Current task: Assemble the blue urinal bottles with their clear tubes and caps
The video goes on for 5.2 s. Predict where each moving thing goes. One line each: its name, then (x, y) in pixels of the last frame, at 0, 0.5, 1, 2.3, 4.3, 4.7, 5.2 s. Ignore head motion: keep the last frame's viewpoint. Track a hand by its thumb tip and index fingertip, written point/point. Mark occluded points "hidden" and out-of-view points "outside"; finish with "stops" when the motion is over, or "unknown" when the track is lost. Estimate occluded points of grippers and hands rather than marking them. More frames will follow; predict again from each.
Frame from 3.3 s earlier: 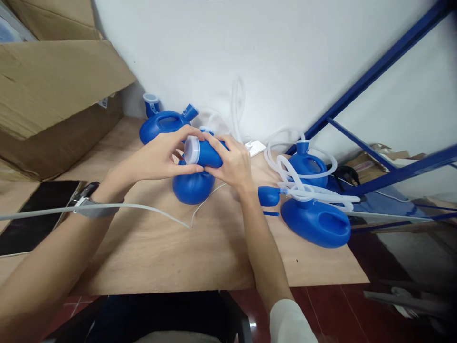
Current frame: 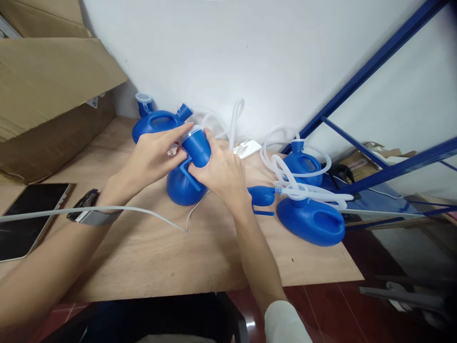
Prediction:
blue funnel cup with handle: (198, 149) (198, 151) (208, 159) (205, 161) (179, 146) (184, 129) (178, 124)
clear tube with end cap: (236, 118) (235, 115) (231, 108) (226, 109) (229, 99) (251, 125) (251, 108)
white plastic rim ring: (191, 132) (189, 136) (193, 153) (186, 157) (146, 177) stops
clear round lid: (190, 131) (186, 135) (178, 142) (130, 175) stops
left hand: (184, 146)/(190, 124) (183, 150)/(191, 129) (175, 140)/(185, 125) (189, 170)/(178, 171) (178, 143)/(178, 131) (178, 151)/(182, 123) (176, 133)/(170, 106)
right hand: (191, 160)/(207, 128) (197, 165)/(201, 126) (212, 173)/(200, 132) (211, 172)/(200, 145) (182, 157)/(197, 123) (229, 124)/(213, 137) (214, 136)/(210, 137)

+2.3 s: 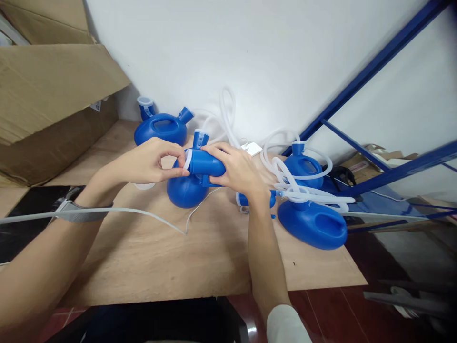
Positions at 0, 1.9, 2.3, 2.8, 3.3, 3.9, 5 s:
blue funnel cup with handle: (206, 164) (181, 149) (186, 133) (181, 128) (183, 128) (186, 133) (210, 168)
clear tube with end cap: (227, 112) (231, 103) (252, 128) (253, 112) (257, 113) (252, 105) (274, 134)
white plastic rim ring: (188, 160) (146, 180) stops
left hand: (191, 173)/(180, 174) (180, 146)/(180, 134) (181, 154)/(184, 127) (178, 136)/(172, 110) (179, 147)/(174, 112) (181, 142)/(173, 120) (202, 170)/(195, 176)
right hand: (212, 174)/(201, 148) (184, 160)/(199, 126) (231, 128)/(214, 140) (216, 140)/(211, 140) (219, 137)/(215, 138) (225, 134)/(222, 135) (268, 130)/(258, 155)

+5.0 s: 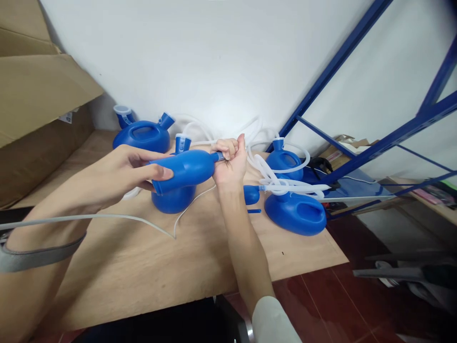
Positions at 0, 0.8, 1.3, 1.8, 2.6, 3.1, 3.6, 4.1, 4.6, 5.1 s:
blue urinal bottle: (174, 195) (174, 195) (174, 195) (174, 195) (174, 195) (154, 189) (169, 200) (162, 211) (171, 214) (163, 216)
blue funnel cup with handle: (184, 171) (190, 156) (183, 167) (185, 149) (126, 168) (108, 170) stops
clear tube with end cap: (246, 133) (248, 136) (249, 136) (250, 138) (214, 134) (199, 121) (192, 114) (195, 121) (197, 120) (178, 122)
left hand: (176, 172)/(173, 180) (181, 177)/(185, 145) (191, 171)/(180, 164) (168, 168)/(184, 145) (127, 175)/(124, 161) (153, 183)/(151, 145) (180, 189)/(171, 150) (170, 184)/(165, 147) (177, 186)/(171, 154) (168, 150)/(159, 147)
right hand: (241, 130)/(234, 154) (234, 133)/(235, 150) (227, 132)/(228, 149) (231, 137)/(234, 151) (186, 149)/(189, 142) (166, 147)/(167, 151) (174, 141)/(175, 151) (171, 142)/(168, 153) (178, 147)/(176, 158) (153, 182)/(178, 151)

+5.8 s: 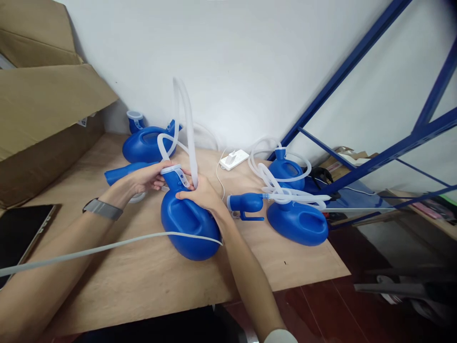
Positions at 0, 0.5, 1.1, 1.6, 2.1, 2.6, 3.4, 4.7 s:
clear tube with end cap: (188, 129) (186, 129) (181, 133) (179, 134) (179, 135) (179, 135) (177, 134) (195, 151)
left hand: (181, 163)/(181, 175) (178, 163)/(178, 173) (177, 165)/(166, 171) (177, 166)/(162, 169) (177, 166)/(164, 170) (176, 165)/(163, 169) (178, 163)/(168, 174) (139, 142)/(137, 153)
right hand: (174, 196)/(178, 170) (174, 197)/(177, 170) (174, 197)/(175, 175) (174, 197)/(178, 186) (173, 197)/(176, 185) (173, 197)/(176, 185) (173, 200)/(174, 181) (207, 175)/(227, 169)

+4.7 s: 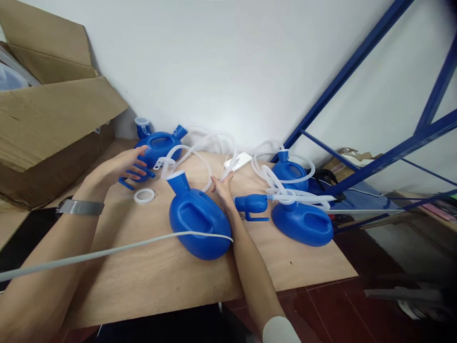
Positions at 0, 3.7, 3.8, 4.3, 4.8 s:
blue urinal bottle: (199, 221) (196, 203) stops
left hand: (149, 147)/(146, 157) (174, 185)/(176, 177) (176, 187)/(182, 177) (170, 145)/(179, 166) (183, 149)/(185, 170)
right hand: (212, 177)/(231, 171) (201, 191)/(193, 185) stops

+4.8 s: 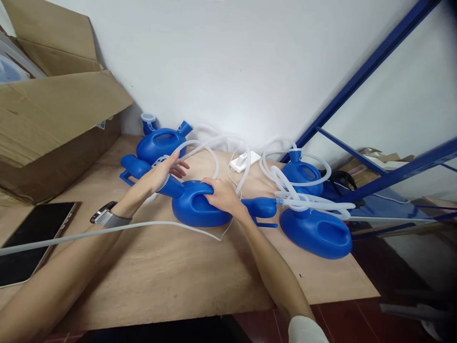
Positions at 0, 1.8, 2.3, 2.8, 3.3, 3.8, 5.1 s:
blue funnel cup with handle: (136, 168) (136, 168) (136, 168) (136, 168) (121, 163) (187, 156) (207, 172)
white plastic rim ring: (149, 197) (144, 193) (131, 191) (124, 193) (118, 183) hidden (182, 159)
left hand: (184, 147)/(187, 169) (152, 194)/(144, 195) (143, 184)/(140, 179) (124, 188)/(131, 181) (120, 175)/(120, 170) (167, 172)/(181, 162) (165, 117)/(215, 143)
right hand: (206, 192)/(198, 187) (213, 166)/(211, 164) (208, 169)/(208, 165) (212, 168)/(211, 163) (211, 165)/(210, 160) (193, 165)/(202, 132) (210, 190)/(200, 153)

